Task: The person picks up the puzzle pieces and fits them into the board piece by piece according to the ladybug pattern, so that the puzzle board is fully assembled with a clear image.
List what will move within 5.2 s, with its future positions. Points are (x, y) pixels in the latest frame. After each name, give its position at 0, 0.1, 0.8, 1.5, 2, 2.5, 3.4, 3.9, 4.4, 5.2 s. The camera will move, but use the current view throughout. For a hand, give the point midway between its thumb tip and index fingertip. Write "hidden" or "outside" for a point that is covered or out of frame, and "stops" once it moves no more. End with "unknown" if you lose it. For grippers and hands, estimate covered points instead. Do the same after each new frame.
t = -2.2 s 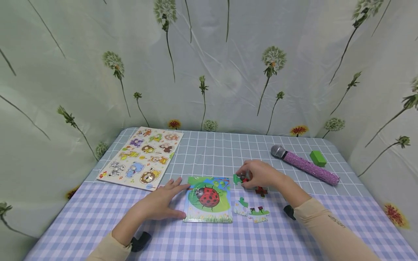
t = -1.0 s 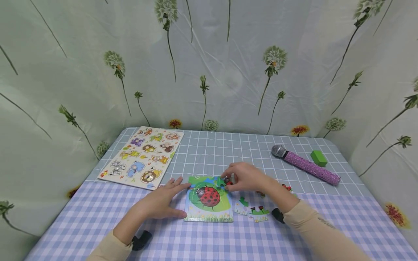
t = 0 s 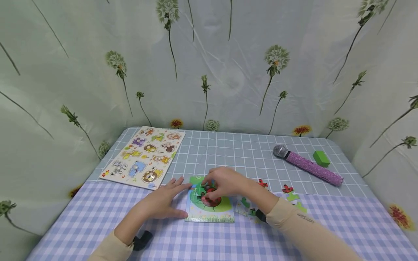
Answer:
right hand: (203, 193) (201, 193) (196, 198) (195, 200) (196, 201) (195, 201) (194, 200) (201, 191) (217, 183) (247, 179)

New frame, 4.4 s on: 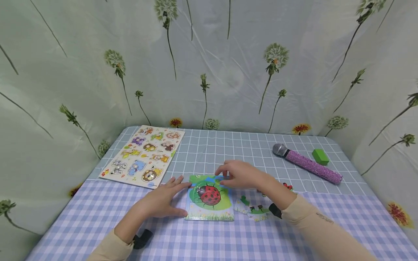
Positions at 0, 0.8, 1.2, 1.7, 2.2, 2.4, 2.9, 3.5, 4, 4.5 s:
red spotted puzzle piece: (262, 185) (262, 185) (262, 187) (262, 187) (262, 187) (262, 188) (256, 186) (240, 185) (229, 186) (216, 190)
right hand: (217, 182) (246, 177) (258, 185) (260, 189) (259, 190) (258, 191) (252, 189) (238, 187) (228, 189) (216, 193)

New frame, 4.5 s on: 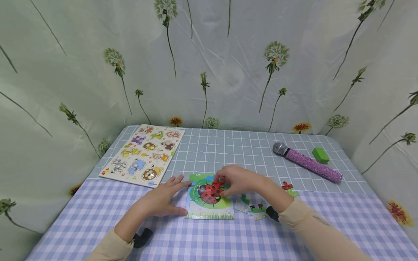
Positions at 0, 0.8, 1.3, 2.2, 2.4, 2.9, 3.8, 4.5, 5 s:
red spotted puzzle piece: (216, 189) (211, 194) stops
right hand: (217, 192) (209, 199) (209, 199) (208, 199) (208, 199) (208, 199) (207, 199) (220, 191) (248, 186)

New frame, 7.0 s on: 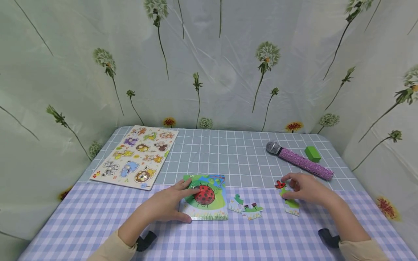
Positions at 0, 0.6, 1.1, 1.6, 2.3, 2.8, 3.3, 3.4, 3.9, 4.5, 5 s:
red and light green puzzle piece: (282, 188) (282, 187) (282, 187) (280, 186) (278, 186) (277, 186) (273, 185) (270, 185) (255, 182) (239, 188) (227, 189)
right hand: (281, 191) (279, 190) (277, 190) (275, 190) (277, 189) (277, 190) (272, 190) (270, 189) (254, 186) (240, 191) (227, 192)

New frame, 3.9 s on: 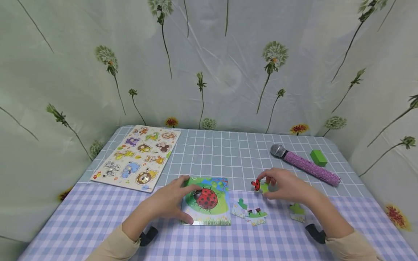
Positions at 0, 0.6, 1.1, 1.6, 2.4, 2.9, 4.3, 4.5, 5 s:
red and light green puzzle piece: (260, 186) (243, 192) (231, 193) (221, 196) (220, 197) stops
right hand: (259, 190) (244, 195) (231, 196) (222, 199) (219, 203) (219, 203) (221, 199) (226, 200) (235, 207)

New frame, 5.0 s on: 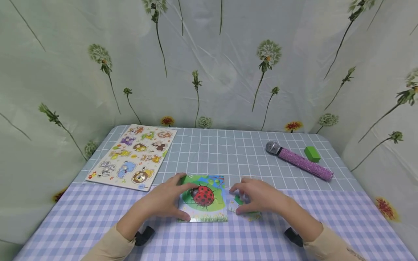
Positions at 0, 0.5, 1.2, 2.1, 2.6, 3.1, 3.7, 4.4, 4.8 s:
white and green corner puzzle piece: (235, 204) (236, 204) (236, 204) (236, 204) (236, 204) (231, 199) (219, 199) (204, 199) (197, 203)
left hand: (192, 204) (191, 202) (181, 205) unknown
right hand: (232, 204) (232, 207) (232, 208) (233, 209) (233, 207) (229, 203) (218, 202) (203, 201) (195, 205)

